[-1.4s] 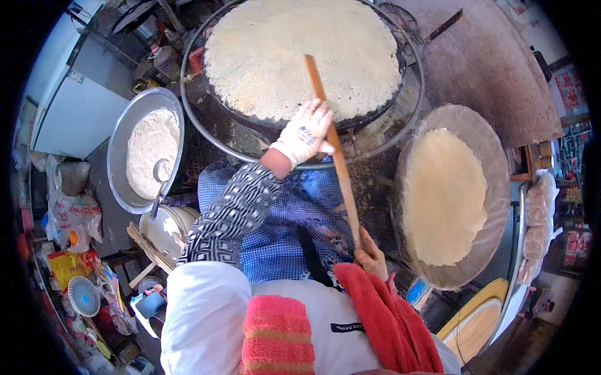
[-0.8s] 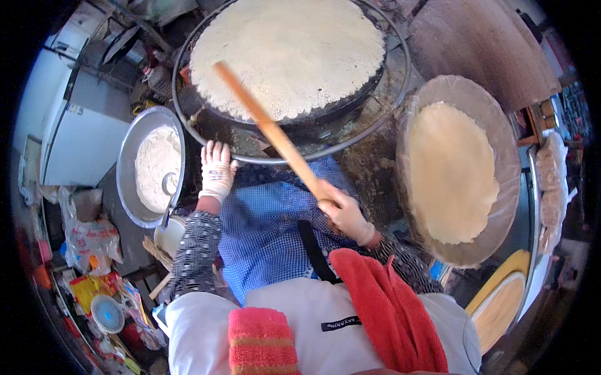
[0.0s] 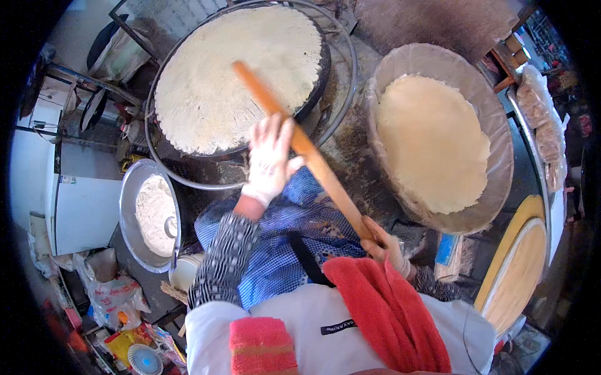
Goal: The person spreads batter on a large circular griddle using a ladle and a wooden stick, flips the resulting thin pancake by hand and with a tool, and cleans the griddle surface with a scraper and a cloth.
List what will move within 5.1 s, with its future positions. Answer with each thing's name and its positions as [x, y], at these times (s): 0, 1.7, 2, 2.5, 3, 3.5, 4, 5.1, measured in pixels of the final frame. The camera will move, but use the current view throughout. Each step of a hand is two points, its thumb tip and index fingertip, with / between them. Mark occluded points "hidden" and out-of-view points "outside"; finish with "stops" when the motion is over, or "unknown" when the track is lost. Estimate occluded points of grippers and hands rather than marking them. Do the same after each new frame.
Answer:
long flat wooden stick: [305, 150] [223, 261] [227, 330] stops
blue scraper: [446, 248] [446, 248] [446, 248] [446, 248] [356, 251] [250, 241] [240, 204] [275, 180]
left hand: [307, 156]/[289, 120] [325, 206]/[317, 195] [278, 206]/[268, 198] [238, 231]/[222, 226] [246, 231]/[228, 228] [248, 230]/[232, 225] [190, 200]/[188, 184] [281, 240]/[258, 222]
right hand: [363, 242]/[364, 218] [261, 263]/[250, 247] [234, 316]/[202, 280] [420, 264]/[437, 257] [429, 276]/[437, 270] [296, 196]/[284, 193] [290, 176]/[279, 173] [311, 152]/[302, 147]

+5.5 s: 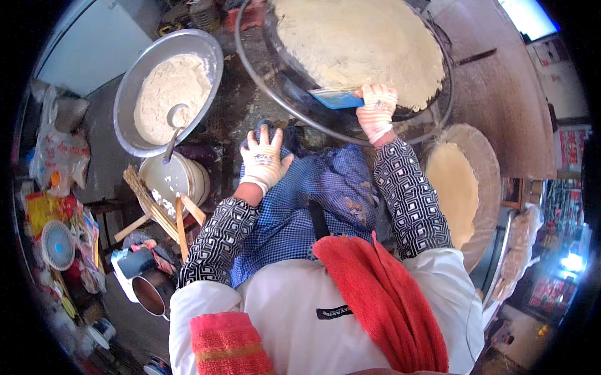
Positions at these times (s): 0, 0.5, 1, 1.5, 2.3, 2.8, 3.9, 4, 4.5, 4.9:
large thin pancake: [362, 47] [362, 47] [362, 47] [362, 47] [379, 34] [353, 22] [385, 38] [366, 45] [380, 54] [382, 40]
blue scraper: [338, 97] [327, 91] [327, 99] [315, 85] [305, 50] [306, 61] [330, 45] [311, 84] [343, 83] [322, 42]
left hand: [290, 159]/[278, 131] [232, 94]/[218, 72] [241, 89]/[239, 85] [332, 202]/[337, 180] [267, 160]/[260, 133] [286, 131]/[284, 119] [334, 216]/[335, 195] [296, 192]/[293, 171] [269, 141]/[265, 119] [250, 142]/[246, 123]
right hand: [359, 99]/[360, 95] [349, 87]/[349, 84] [344, 95]/[345, 94] [335, 93]/[331, 83] [326, 59]/[324, 55] [330, 69]/[327, 62] [348, 52]/[347, 49] [336, 98]/[334, 85] [360, 83]/[356, 67] [346, 51]/[347, 41]

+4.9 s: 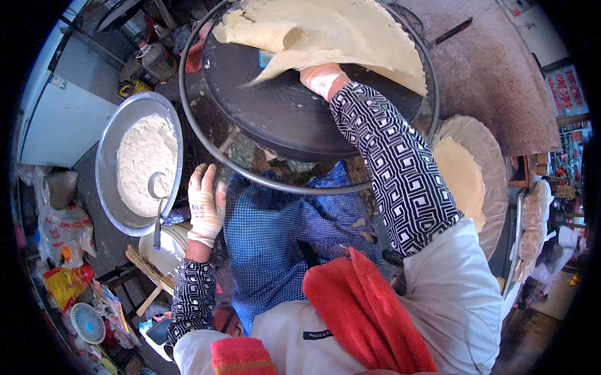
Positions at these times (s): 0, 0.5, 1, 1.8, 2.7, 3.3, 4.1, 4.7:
large thin pancake: [329, 36] [321, 18] [313, 62] [321, 29] [321, 35] [357, 60] [295, 79] [331, 125]
blue scraper: [269, 60] [299, 103] [342, 169] [303, 56] hidden hidden [419, 308] [419, 308]
left hand: [221, 185]/[212, 166] [219, 183]/[210, 160] [252, 175]/[245, 164] [271, 235]/[262, 216] [270, 224]/[260, 207] [308, 133]/[308, 101] [253, 113]/[238, 92] [305, 183]/[296, 151]
right hand: [300, 61]/[299, 52] [319, 40]/[320, 39] [367, 187]/[362, 169] [318, 61]/[318, 58] [306, 51]/[309, 39] [399, 310]/[401, 303] [391, 297]/[396, 293] [378, 168]/[370, 163]

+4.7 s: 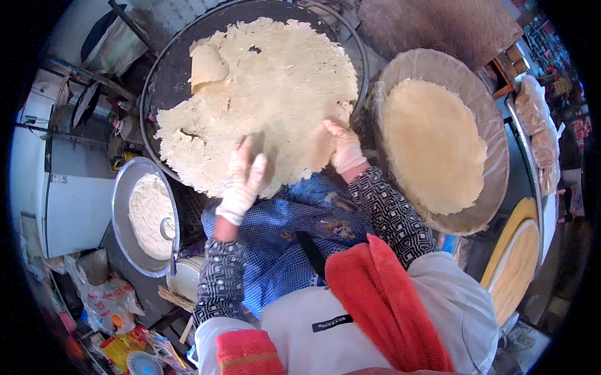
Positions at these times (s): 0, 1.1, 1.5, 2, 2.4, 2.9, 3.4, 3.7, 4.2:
large thin pancake: [258, 103] [443, 141] [442, 144] [449, 156] stops
gray square cloth pad: hidden hidden hidden hidden [416, 236] hidden hidden hidden [422, 190]
left hand: [260, 160]/[245, 138] [227, 191]/[213, 184] [217, 191]/[207, 182] [330, 164]/[311, 154] [364, 224]/[360, 218] [348, 231]/[342, 211] [340, 232]/[336, 216] stops
right hand: [329, 121]/[323, 119] [416, 177]/[419, 177] [404, 178]/[407, 178] [370, 214]/[373, 216] [399, 258]/[401, 258] [405, 217]/[412, 213] [405, 222]/[409, 220] [395, 244]/[397, 243] [412, 212]/[418, 210]

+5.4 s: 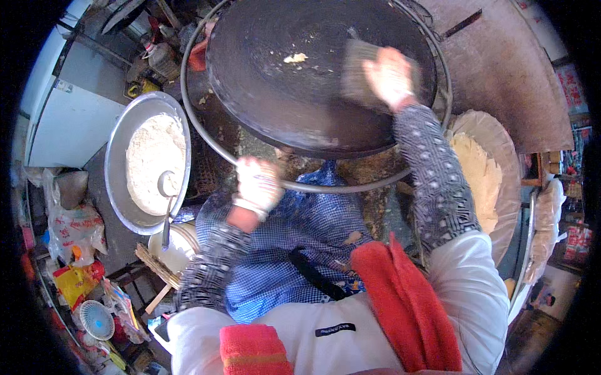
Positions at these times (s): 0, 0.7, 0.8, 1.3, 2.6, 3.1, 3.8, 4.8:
gray square cloth pad: [376, 75] [386, 87] [302, 103] [331, 42] [361, 53] [398, 57] [307, 120] [378, 105]
oil bottle wrapped in red plastic: hidden hidden hidden hidden hidden hidden [248, 307] [197, 303]
left hand: [279, 177]/[280, 175] [250, 237]/[235, 216] [253, 233]/[239, 212] [190, 138]/[184, 106] [246, 304]/[222, 295] [221, 276]/[225, 276] [244, 311]/[237, 313] [171, 332]/[155, 311]
right hand: [366, 65]/[380, 56] [370, 79]/[384, 74] [285, 93]/[299, 78] [323, 30]/[342, 20] [351, 45]/[372, 43] [381, 52]/[388, 45] [287, 117]/[284, 86] [369, 97]/[378, 74]

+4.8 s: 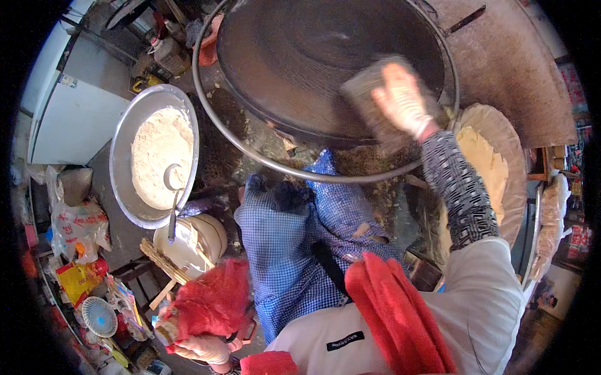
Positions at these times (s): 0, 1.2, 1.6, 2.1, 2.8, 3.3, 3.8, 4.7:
gray square cloth pad: [390, 101] [333, 117] [418, 81] [308, 65] [408, 86] [294, 10] [383, 72] [420, 69]
oil bottle wrapped in red plastic: [208, 303] [230, 61] [214, 2] [153, 163] [249, 329] hidden hidden hidden
left hand: [182, 333]/[165, 312] [260, 6]/outside [286, 21]/[287, 12] [112, 181]/[96, 168] [239, 325]/[232, 323] [244, 295]/[245, 301] [238, 278]/[240, 283] [191, 112]/[202, 113]
right hand: [380, 92]/[390, 70] [325, 114]/[338, 84] [412, 67]/[427, 56] [263, 86]/[255, 61] [393, 89]/[390, 64] [274, 24]/[271, 11] [357, 68]/[362, 41] [384, 53]/[395, 41]

